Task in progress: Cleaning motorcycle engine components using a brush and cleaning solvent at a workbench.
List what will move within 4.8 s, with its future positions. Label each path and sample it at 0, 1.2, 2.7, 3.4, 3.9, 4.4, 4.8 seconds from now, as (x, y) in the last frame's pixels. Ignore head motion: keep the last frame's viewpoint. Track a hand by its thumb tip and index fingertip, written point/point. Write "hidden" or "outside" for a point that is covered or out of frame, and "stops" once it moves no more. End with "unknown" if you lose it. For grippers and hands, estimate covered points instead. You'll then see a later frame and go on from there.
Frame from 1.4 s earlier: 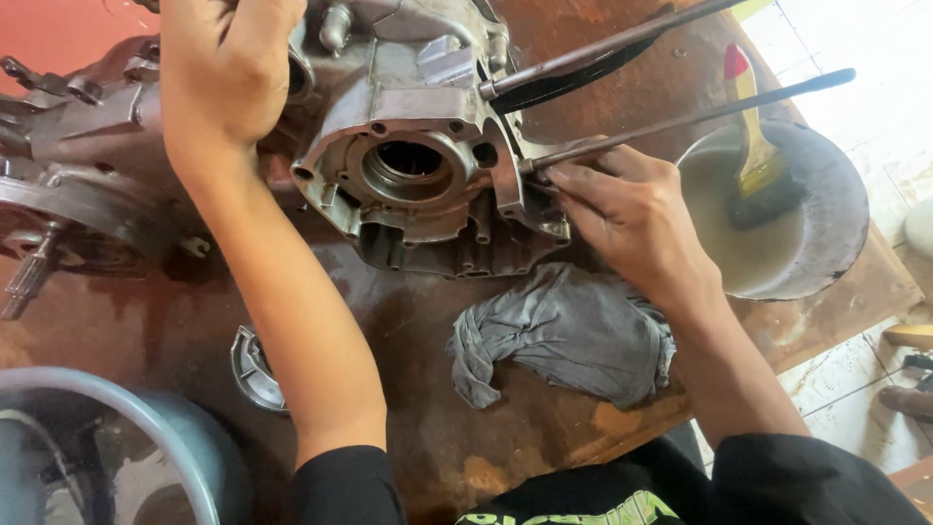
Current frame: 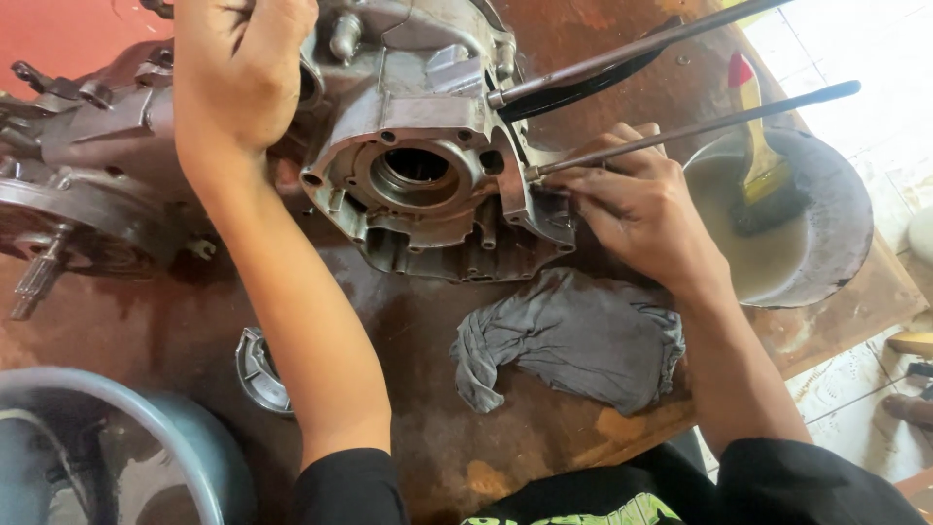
small dark piece of sandpaper: (554, 190) (719, 255) (743, 248) (487, 85) (470, 120) (551, 9) (485, 76)
left hand: outside/(279, 44) outside/(279, 47) outside outside outside outside outside
right hand: (578, 198)/(556, 178) (713, 256)/(714, 246) (738, 245)/(751, 222) (511, 112)/(481, 63) (485, 118)/(467, 98) (547, 26)/outside (521, 115)/(459, 80)

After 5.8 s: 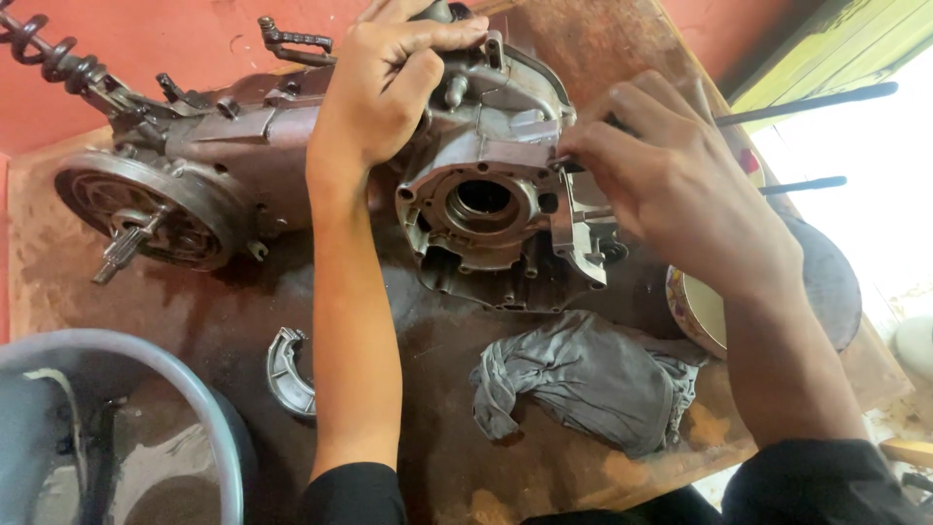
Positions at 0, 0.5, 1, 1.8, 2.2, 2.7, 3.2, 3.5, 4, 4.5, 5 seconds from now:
small dark piece of sandpaper: (566, 159) (563, 158) (603, 162) (573, 176) (580, 211) (573, 177) (572, 185) (573, 168) (564, 179) (568, 170) (569, 185)
right hand: (576, 162)/(562, 139) (589, 162)/(555, 134) (622, 187)/(613, 160) (585, 197)/(573, 158) (616, 194)/(603, 172) (586, 199)/(578, 169) (580, 209)/(575, 182) (584, 197)/(587, 167) (565, 217)/(568, 196) (576, 192)/(577, 169) (585, 202)/(590, 184)

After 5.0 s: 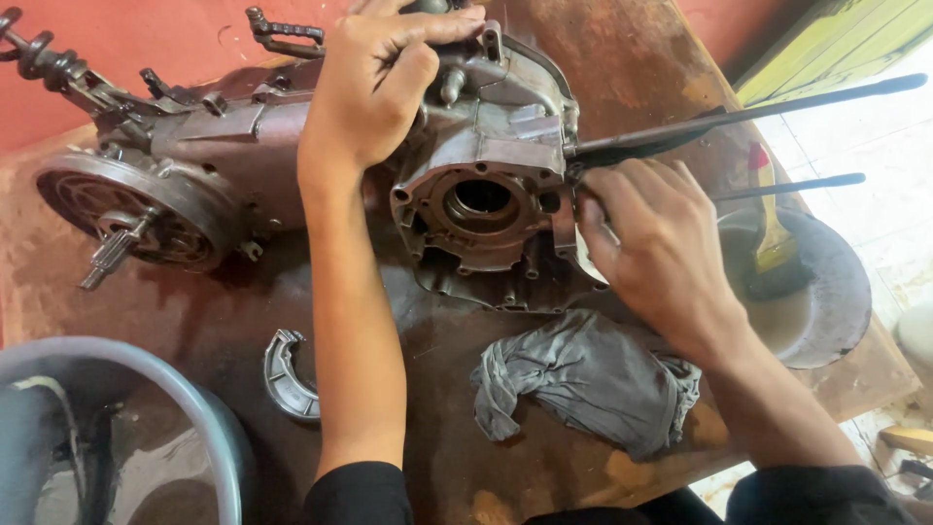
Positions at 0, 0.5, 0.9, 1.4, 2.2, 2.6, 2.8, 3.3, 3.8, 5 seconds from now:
small dark piece of sandpaper: (576, 181) (737, 286) (742, 283) (749, 308) (562, 132) (577, 144) (572, 173) (587, 193) (578, 174) (572, 179)
right hand: (593, 198)/(598, 180) (732, 302)/(731, 275) (720, 288)/(727, 275) (741, 308)/(748, 284) (582, 164)/(582, 130) (594, 169)/(587, 142) (586, 201)/(583, 167) (595, 210)/(599, 184) (581, 204)/(582, 166) (586, 188)/(584, 160)

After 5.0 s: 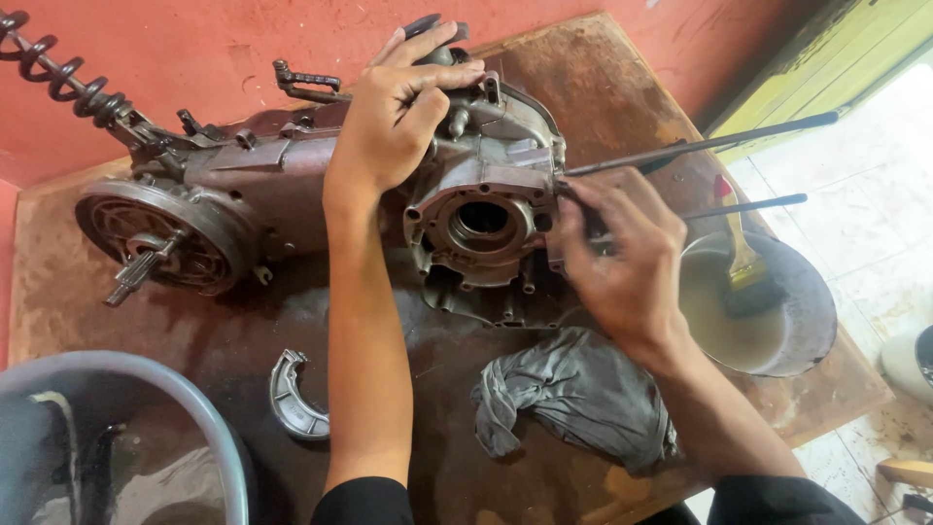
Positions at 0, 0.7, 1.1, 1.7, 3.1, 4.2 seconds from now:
small dark piece of sandpaper: (564, 191) (566, 177) (581, 200) (559, 183) (690, 318) (589, 194)
right hand: (576, 199)/(574, 175) (582, 191)/(579, 167) (591, 212)/(585, 188) (573, 212)/(567, 178) (713, 322)/(698, 313) (607, 218)/(597, 196)

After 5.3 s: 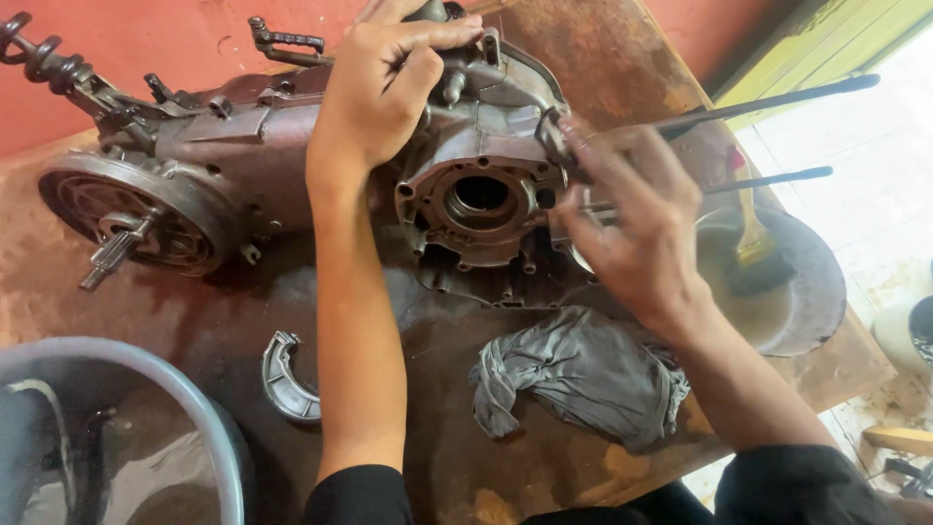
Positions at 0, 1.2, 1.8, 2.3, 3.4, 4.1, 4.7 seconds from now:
small dark piece of sandpaper: (555, 140) outside (581, 84) (580, 88) (681, 132) (716, 306) (760, 305)
left hand: (438, 57)/(470, 27) (459, 43)/(503, 18) (476, 35)/(495, 25) (462, 40)/(494, 26) (455, 52)/(485, 31) (444, 65)/(487, 33) (433, 72)/(476, 46)
right hand: (585, 182)/(579, 140) (697, 27)/(680, 2) (585, 94)/(571, 70) (580, 114)/(590, 93) (684, 158)/(673, 135) (708, 329)/(706, 302) (741, 315)/(756, 305)

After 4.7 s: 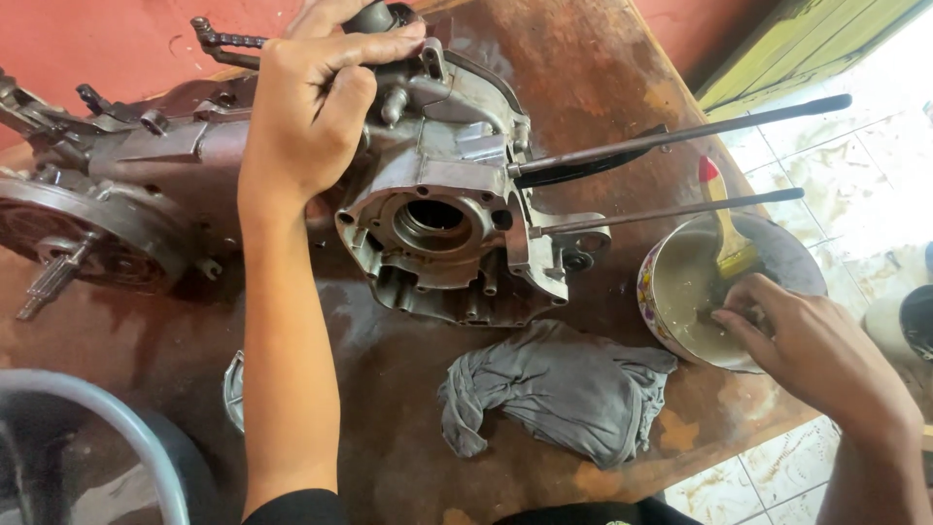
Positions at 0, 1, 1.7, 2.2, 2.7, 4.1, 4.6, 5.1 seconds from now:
small dark piece of sandpaper: (736, 312) (545, 200) (540, 198) (545, 200) (549, 201) (553, 262) (551, 251) (565, 245)
left hand: (356, 77)/(404, 46) (365, 65)/(409, 41) (357, 64)/(400, 45) (357, 56)/(342, 102) (347, 53)/(338, 82) (369, 59)/(350, 87) stops
right hand: (715, 322)/(733, 311) (552, 203)/(544, 181) (563, 213)/(548, 197) (551, 171)/(549, 160) (593, 223)/(557, 205) (564, 278)/(547, 243) (569, 270)/(554, 241) (563, 259)/(565, 252)

